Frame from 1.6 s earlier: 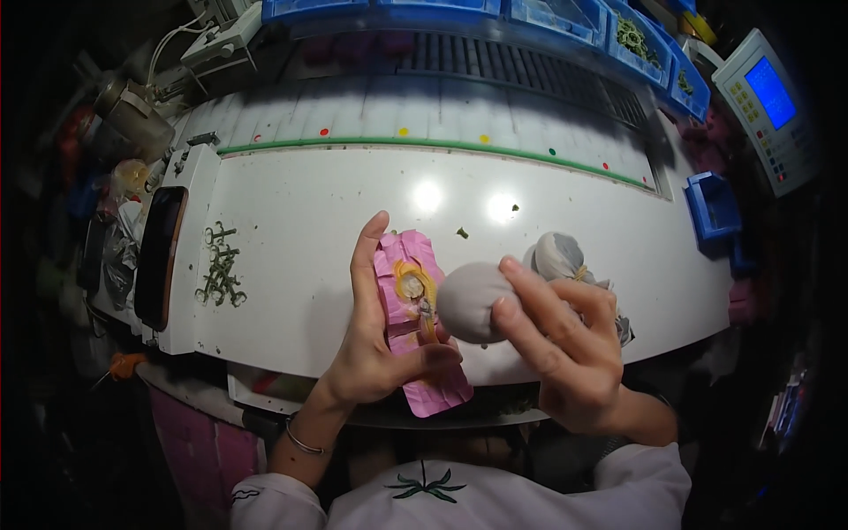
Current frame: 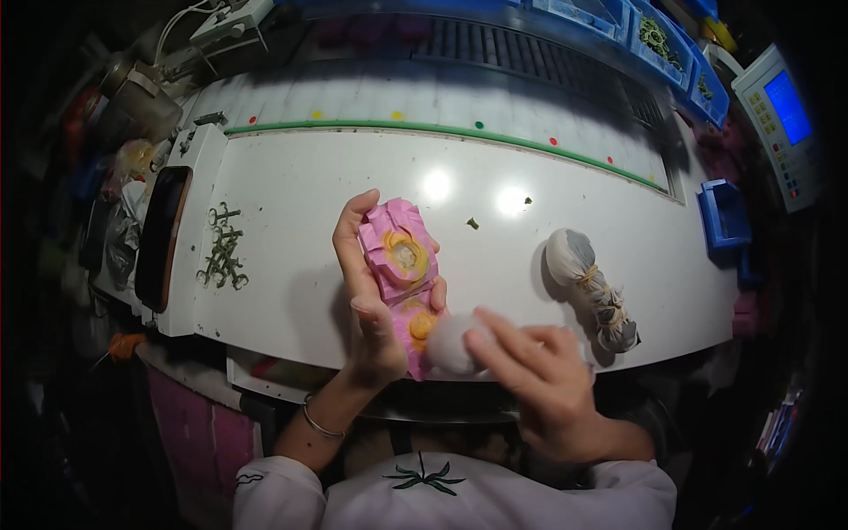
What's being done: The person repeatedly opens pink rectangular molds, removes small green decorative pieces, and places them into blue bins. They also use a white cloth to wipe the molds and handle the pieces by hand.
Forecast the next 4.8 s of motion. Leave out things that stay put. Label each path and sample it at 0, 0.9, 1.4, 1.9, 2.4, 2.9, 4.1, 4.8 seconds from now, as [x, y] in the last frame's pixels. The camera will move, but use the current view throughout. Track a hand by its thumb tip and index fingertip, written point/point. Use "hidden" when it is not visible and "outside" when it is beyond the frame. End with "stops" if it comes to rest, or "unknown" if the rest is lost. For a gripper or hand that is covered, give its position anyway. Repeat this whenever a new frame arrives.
pink rubber mold with yellow cavity: [403, 276] [466, 325] [485, 339] [343, 290] [275, 335] [310, 344] [390, 335] [386, 348]
small white cloth powder pouch: [466, 347] [559, 275] stops
left hand: [357, 311]/[374, 197] [495, 336]/[465, 233] [488, 339]/[484, 249] [327, 243]/[379, 228] [280, 320]/[284, 300] [320, 334]/[304, 288] [403, 339]/[389, 298] [402, 345]/[392, 308]
right hand: [481, 414]/[473, 339] [535, 300]/[540, 235] [507, 289]/[494, 263] [387, 402]/[367, 384] [376, 411]/[359, 393] [395, 418]/[384, 403] [416, 347]/[417, 329] [427, 371]/[417, 347]

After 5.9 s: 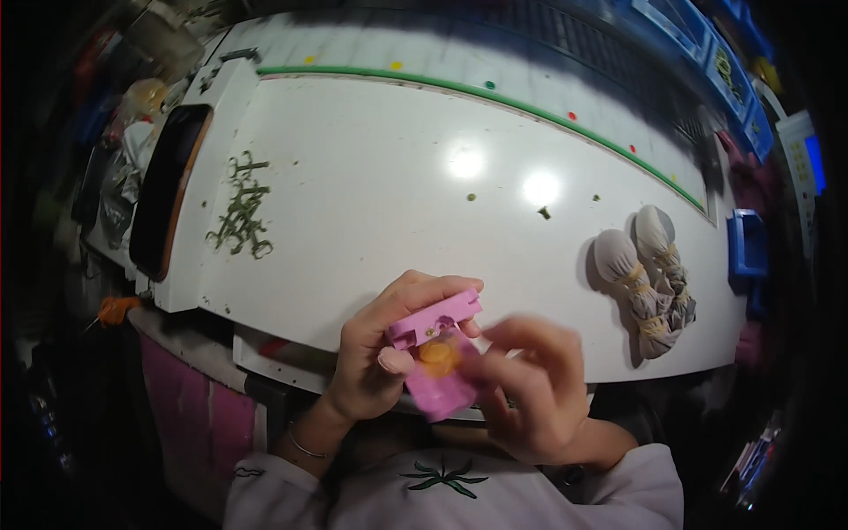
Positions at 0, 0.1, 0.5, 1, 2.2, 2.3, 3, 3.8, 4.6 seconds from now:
pink rubber mold with yellow cavity: [436, 350] [455, 363] [492, 345] [498, 298] [282, 12] [283, 7] hidden hidden hidden
small white cloth powder pouch: [633, 290] [633, 290] [633, 290] [633, 290] [633, 290] [633, 290] [663, 273] [725, 298] [700, 413]
left hand: [393, 370]/[463, 284] [388, 371]/[490, 294] [479, 415]/[500, 317] [528, 319]/[507, 253] [289, 20]/[271, 15] [299, 21]/[286, 21] [568, 232]/[578, 157] [500, 454]/[531, 418] [262, 411]/[225, 392]
right hand: [484, 381]/[473, 347] [490, 409]/[487, 380] [509, 354]/[569, 283] [501, 318]/[516, 277] [465, 287]/[459, 280] [481, 280]/[480, 274] [646, 292]/[669, 240] [713, 291]/[732, 262] [439, 413]/[405, 400]

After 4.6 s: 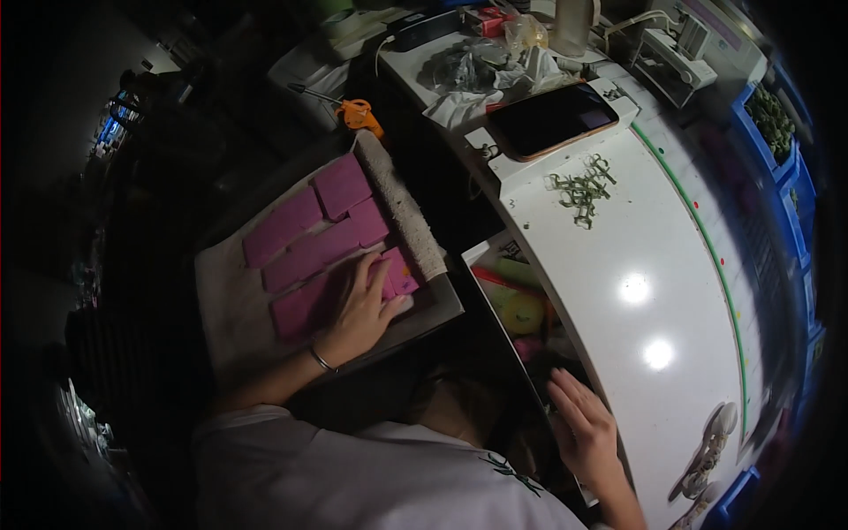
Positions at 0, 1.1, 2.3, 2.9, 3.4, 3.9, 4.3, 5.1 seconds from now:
plain pink rectangular mold: hidden [310, 257] [310, 257] [310, 257] [310, 257] [310, 257] [310, 257] [323, 245]
wide plain pink mold: [325, 246] [325, 246] [325, 246] [325, 246] [325, 246] [325, 246] [330, 243] [669, 326]
plain pink mold with yellow cavity: [368, 223] [368, 223] [368, 223] [368, 223] [368, 223] [368, 223] [376, 220] [685, 349]
left hand: [403, 302]/[389, 260] [327, 260]/[311, 221] [384, 185]/[364, 152] [336, 240]/[328, 202] [306, 296]/[285, 264] [309, 294]/[300, 244] [309, 295]/[301, 243] [341, 266]/[339, 202]
right hand: [557, 416]/[554, 387] [385, 241]/[373, 210] [388, 250]/[374, 219] [392, 246]/[374, 207] [392, 241]/[367, 207] [377, 260]/[354, 224] [376, 251]/[354, 226] [650, 367]/[686, 321]

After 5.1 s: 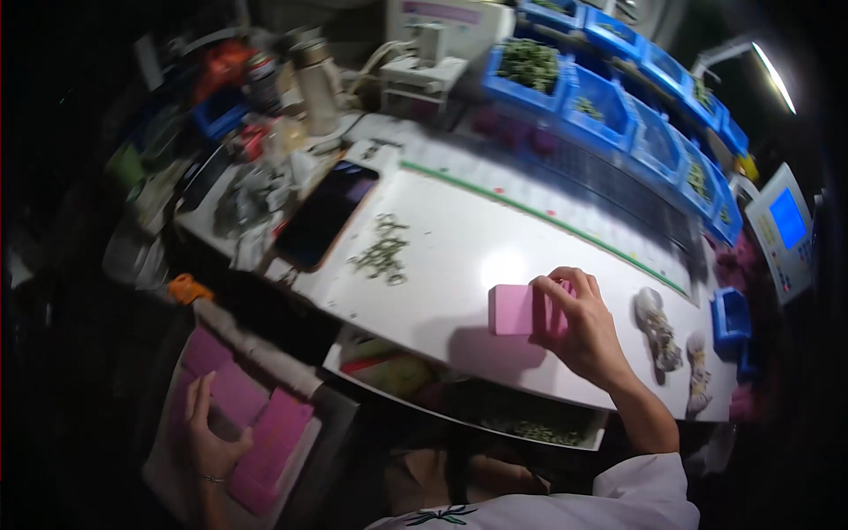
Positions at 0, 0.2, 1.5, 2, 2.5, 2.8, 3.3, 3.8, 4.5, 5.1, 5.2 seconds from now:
plain pink rectangular mold: [228, 417] [406, 344] [513, 273] stops
wide plain pink mold: [517, 310] [570, 296] [549, 291] stops
plain pink mold with yellow cavity: [553, 307] [597, 304] [592, 299] [592, 299] [592, 299] [592, 299] [592, 299] [592, 299] [595, 318] [574, 353] [573, 354]
pink mold with yellow dot: hidden hidden hidden hidden hidden hidden [534, 201] [538, 239] [543, 233] stops
pink mold with yellow dot: hidden hidden hidden hidden [536, 161] [536, 162] [552, 208] [561, 252] [567, 245] stops
pink mold with yellow dot and blue writing: hidden hidden hidden hidden [559, 172] [559, 172] [576, 220] [585, 264] [591, 257] stops
pink mold with yellow dot: hidden hidden hidden hidden hidden hidden [596, 224] [609, 265] stops
left hand: [252, 425]/[218, 376] [383, 379]/[387, 309] [511, 157]/[493, 134] [533, 171]/[527, 147] [535, 176]/[531, 142] [537, 177]/[536, 148] [545, 233]/[547, 187] [540, 274]/[557, 225] [565, 339]/[576, 285] [555, 376]/[577, 316] [554, 375]/[577, 316]
right hand: [537, 339]/[538, 288] [576, 326]/[588, 284] [580, 188]/[586, 171] [562, 172]/[564, 159] [564, 186]/[566, 166] [557, 187]/[557, 166] [577, 249]/[585, 204] [585, 298]/[596, 247] [588, 345]/[612, 291] [574, 355]/[573, 365] [575, 355]/[573, 366]

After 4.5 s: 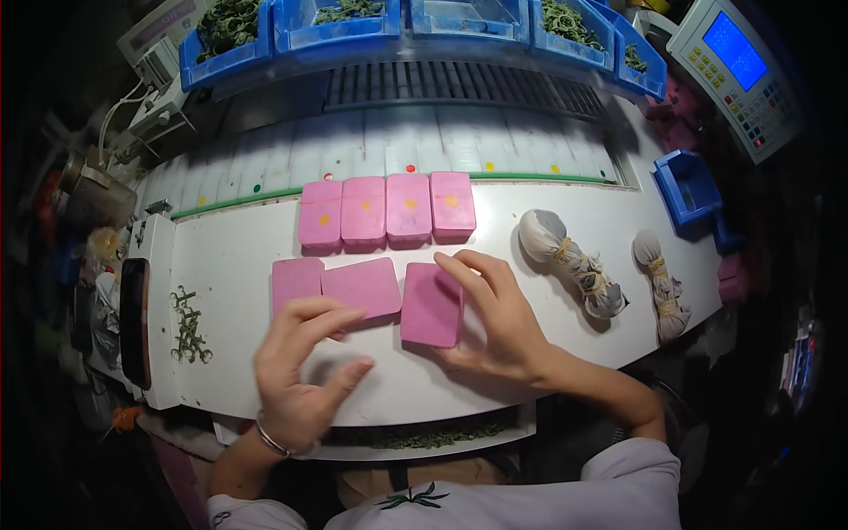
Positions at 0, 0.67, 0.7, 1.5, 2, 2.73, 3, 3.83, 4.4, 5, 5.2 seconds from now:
plain pink mold with yellow cavity: [432, 305] [414, 367] [413, 369] [405, 360] [403, 359] [421, 373] [422, 367] [432, 381] [426, 375] stops
green wax ring piece: hidden hidden hidden hidden [414, 350] [411, 365] [422, 354] [433, 387] [439, 387] [437, 387] [436, 399]
left hand: [378, 369]/[353, 296] [404, 400]/[395, 321] [403, 399]/[394, 321] [409, 395]/[400, 320] [409, 397]/[385, 317] [421, 395]/[405, 382] [442, 418]/[400, 352] [414, 364]/[410, 355] [404, 348]/[406, 347] [389, 338]/[393, 333] [395, 344]/[394, 338]
right hand: [445, 337]/[442, 258] [401, 383]/[425, 378] [405, 383]/[426, 379] [412, 391]/[404, 361] [426, 386]/[421, 351] [441, 348]/[424, 319] [431, 387]/[411, 352] [438, 402]/[439, 384] [442, 410]/[447, 391] [426, 415]/[428, 378] [431, 402]/[429, 374]

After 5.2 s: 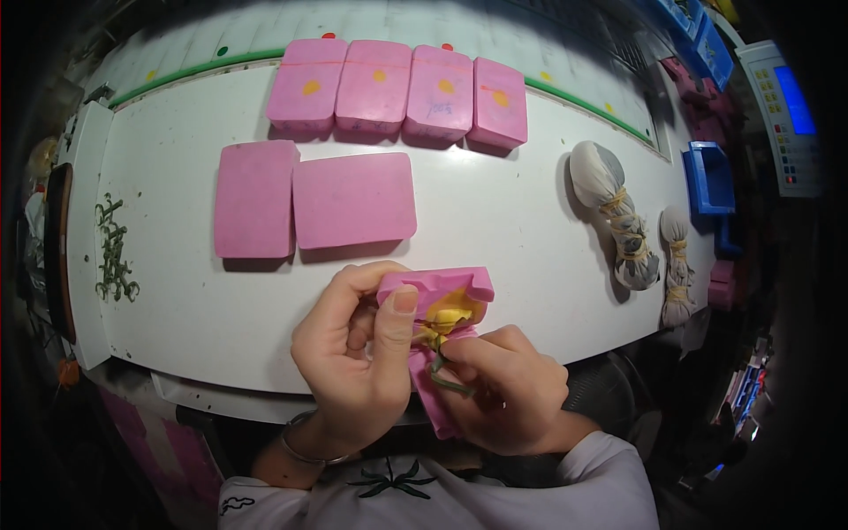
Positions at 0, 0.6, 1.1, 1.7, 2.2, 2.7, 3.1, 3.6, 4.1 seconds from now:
plain pink mold with yellow cavity: [437, 338] [445, 338] [411, 257] stops
green wax ring piece: [448, 372] [534, 389] [495, 365] [463, 354] [457, 356] [461, 352] [476, 368] [477, 386] [471, 418]
left hand: [402, 291]/[396, 279] [408, 288]/[406, 265] [484, 387]/[469, 325] [443, 373]/[441, 315] [435, 373]/[461, 327] [459, 379]/[453, 327] [471, 379]/[472, 338] [474, 386]/[467, 362] [465, 409]/[471, 392]
right hand: [435, 370]/[443, 337] [486, 392]/[526, 372] [478, 388]/[493, 324] [477, 370]/[522, 329] [489, 351]/[511, 335] [482, 365]/[507, 339] [496, 373]/[513, 362] [498, 385]/[500, 374] [484, 408]/[474, 415]

